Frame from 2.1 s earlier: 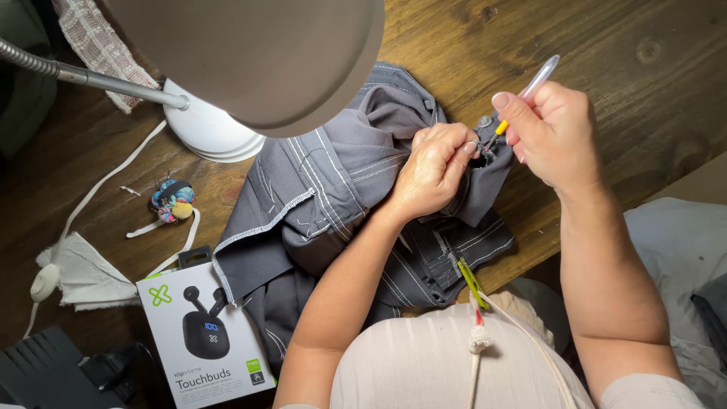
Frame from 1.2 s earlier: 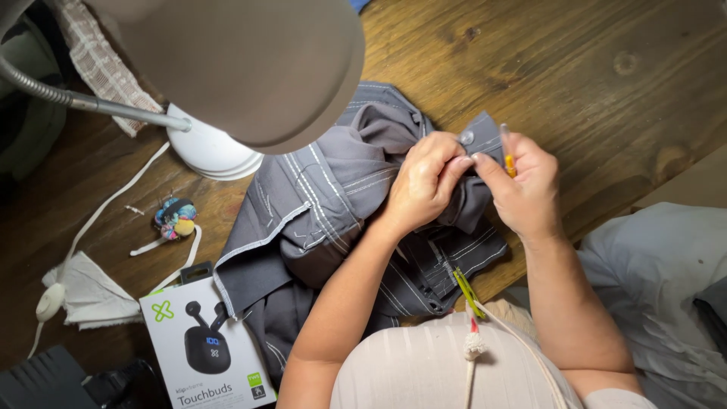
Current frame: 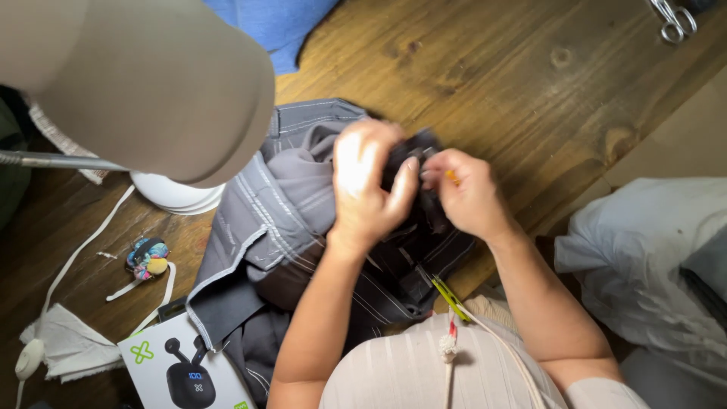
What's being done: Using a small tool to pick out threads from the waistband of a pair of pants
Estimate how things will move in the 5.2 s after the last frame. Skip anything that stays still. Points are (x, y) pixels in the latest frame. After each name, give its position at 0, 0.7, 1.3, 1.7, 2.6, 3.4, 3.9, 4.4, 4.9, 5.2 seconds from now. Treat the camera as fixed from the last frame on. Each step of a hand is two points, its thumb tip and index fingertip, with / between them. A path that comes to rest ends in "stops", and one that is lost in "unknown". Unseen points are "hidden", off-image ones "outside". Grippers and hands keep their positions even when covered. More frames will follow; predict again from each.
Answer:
yellow seam ripper with clear cap: (451, 176) (428, 188) (452, 182) (456, 185) (473, 170) (478, 180) (464, 171) (491, 166) (482, 160) (469, 154)
left hand: (415, 158)/(406, 136) (388, 155)/(385, 189) (391, 148)/(395, 175) (416, 168)/(416, 158) (408, 173)/(415, 168) (399, 160)/(401, 162) (413, 161)/(406, 159) (444, 179)/(414, 153) (427, 173)/(425, 165) (415, 167)/(414, 172)
right hand: (435, 169)/(420, 165) (398, 194)/(396, 200) (419, 180)/(406, 178) (434, 169)/(429, 161) (431, 172)/(428, 163) (463, 146)/(448, 152) (433, 168)/(442, 155) (443, 160)/(465, 152) (454, 159)/(462, 146) (453, 163)/(451, 148)

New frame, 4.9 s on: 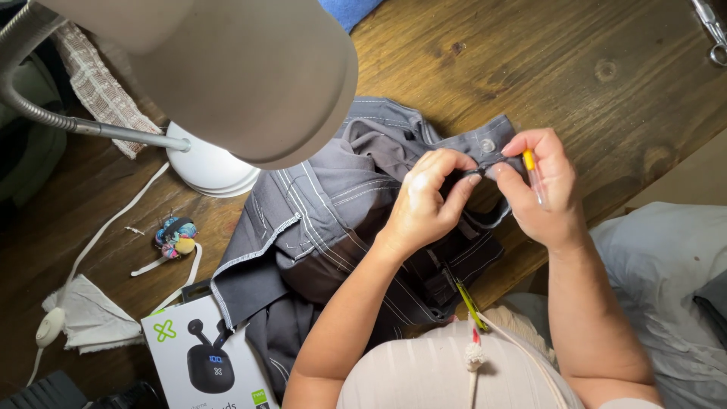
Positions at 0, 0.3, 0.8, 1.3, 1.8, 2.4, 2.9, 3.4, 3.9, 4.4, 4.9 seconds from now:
yellow seam ripper with clear cap: (532, 168) (520, 161) (536, 136) (516, 210) (519, 149) (497, 195) (509, 187) (493, 189) (555, 166) (516, 122) (497, 125)
left hand: (477, 177)/(475, 168) (465, 170)/(461, 175) (466, 178)/(470, 184) (459, 161)/(461, 159) (460, 162)/(462, 164) (462, 159)/(464, 158) (460, 159)/(462, 157) (456, 157)/(460, 157) (461, 164)/(463, 164) (469, 169)/(473, 172) (469, 169)/(473, 170)
right hand: (500, 165)/(511, 152) (502, 169)/(502, 154) (499, 170)/(519, 144) (516, 209)/(500, 188) (479, 150)/(501, 146) (493, 193)/(497, 182) (520, 184)/(510, 179) (500, 191)/(493, 183) (568, 162)/(554, 160) (519, 103)/(509, 118) (489, 104)/(488, 126)

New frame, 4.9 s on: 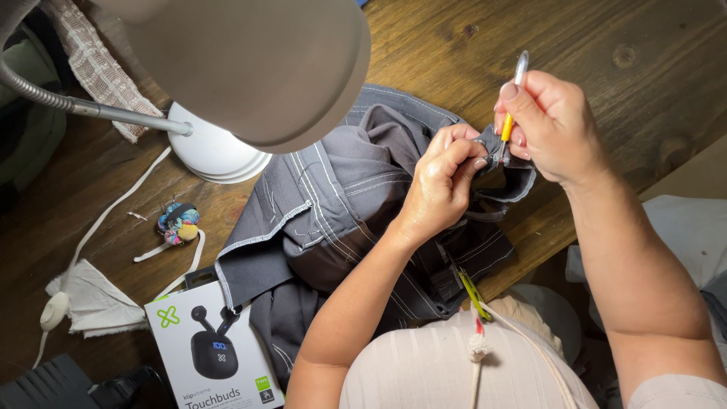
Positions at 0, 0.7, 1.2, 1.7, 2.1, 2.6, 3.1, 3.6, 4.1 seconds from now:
yellow seam ripper with clear cap: (511, 111) (526, 110) (503, 112) (546, 144) (560, 140) (584, 149) (560, 160) (547, 161) (553, 137)
left hand: (480, 157)/(484, 158) (478, 157)/(481, 159) (482, 160)/(485, 161) (472, 153)/(472, 147) (470, 156)/(462, 162) (481, 161)/(480, 162) (465, 153)/(472, 157) stops
right hand: (503, 89)/(501, 113) (529, 86)/(519, 107) (495, 86)/(497, 112) (511, 138)/(510, 129) (497, 150)/(496, 151) (519, 156)/(517, 157) (515, 161)/(509, 171) (583, 126)/(546, 154) (583, 104)/(547, 135)

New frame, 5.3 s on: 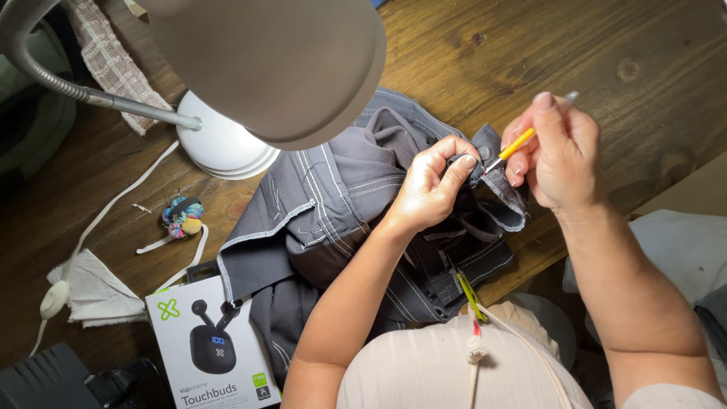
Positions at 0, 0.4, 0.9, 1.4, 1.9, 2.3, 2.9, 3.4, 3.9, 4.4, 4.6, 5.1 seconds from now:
yellow seam ripper with clear cap: (527, 135) (534, 132) (537, 132) (532, 127) (526, 133) (506, 152) (516, 163) (492, 188) (514, 173) (527, 149) (521, 146) (510, 164)
left hand: (473, 156)/(475, 166) (473, 156)/(477, 164) (470, 155)/(471, 163) (468, 154)/(469, 163) (469, 154)/(471, 161) (467, 151)/(475, 156) (481, 164)/(473, 162) (468, 152)/(469, 155) (460, 155)/(455, 156) (459, 154)/(465, 153) stops
right hand: (542, 98)/(519, 132) (562, 85)/(530, 126) (561, 89)/(527, 130) (559, 78)/(528, 120) (545, 84)/(521, 126) (522, 105)/(500, 147) (479, 164)/(503, 150) (470, 168)/(481, 198) (489, 174)/(504, 197) (482, 142)/(485, 135) (482, 137)/(480, 128) (489, 135)/(481, 126)

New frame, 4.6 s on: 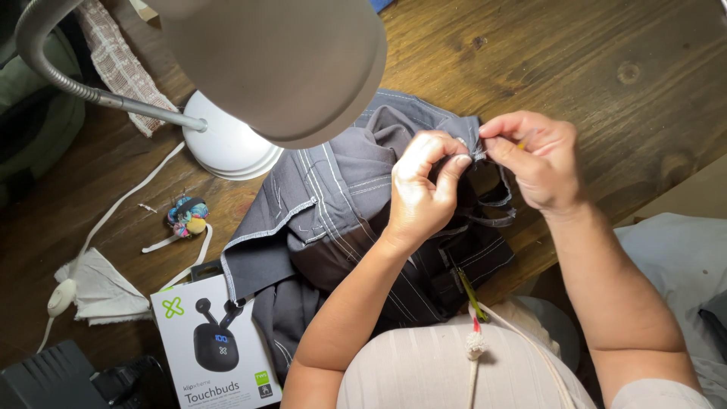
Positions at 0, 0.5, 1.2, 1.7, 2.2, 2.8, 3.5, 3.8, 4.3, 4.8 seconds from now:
yellow seam ripper with clear cap: (521, 145) (510, 163) (494, 189) (497, 194) (500, 193) (502, 192) (503, 193) (496, 188) (498, 188) (546, 184)
left hand: (466, 153)/(466, 156) (465, 159)/(464, 156) (471, 155)/(471, 153) (472, 155)/(472, 154) (472, 156)/(472, 154) (473, 157)/(473, 155) (484, 162)/(483, 165) (476, 160)/(477, 163) (476, 162)/(475, 163) (483, 164)/(480, 165)
right hand: (483, 136)/(481, 128) (489, 134)/(481, 125) (491, 191)/(492, 174) (503, 202)/(495, 179) (509, 201)/(485, 188) (510, 200)/(487, 189) (512, 191)/(484, 197) (506, 185)/(480, 188) (507, 184)/(482, 191) (517, 185)/(531, 157)

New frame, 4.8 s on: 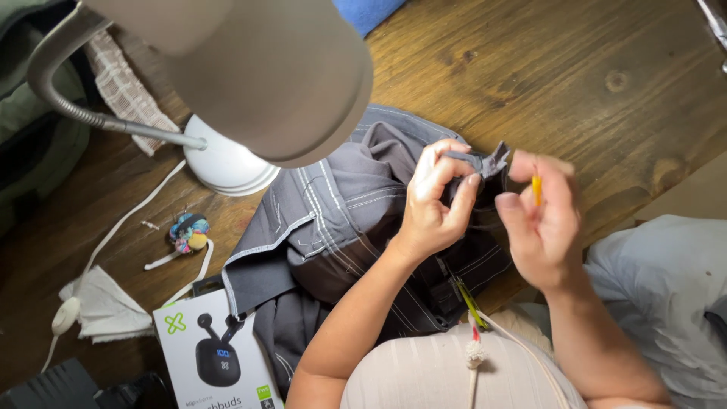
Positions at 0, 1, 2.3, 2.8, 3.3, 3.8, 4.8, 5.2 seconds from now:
yellow seam ripper with clear cap: (536, 192) (494, 191) (505, 193) (497, 214) (525, 132) (485, 147) (495, 134) (484, 129)
left hand: (474, 174)/(472, 175) (463, 175)/(460, 181) (449, 153)/(421, 137) (454, 168)/(451, 151) (458, 175)/(460, 175) (452, 174)/(454, 178) stops
right hand: (509, 193)/(521, 165) (476, 180)/(475, 195) (477, 182)/(475, 180) (463, 191)/(456, 187) (483, 152)/(483, 143) (461, 164)/(453, 169) (501, 114)/(506, 113) (480, 112)/(483, 109)

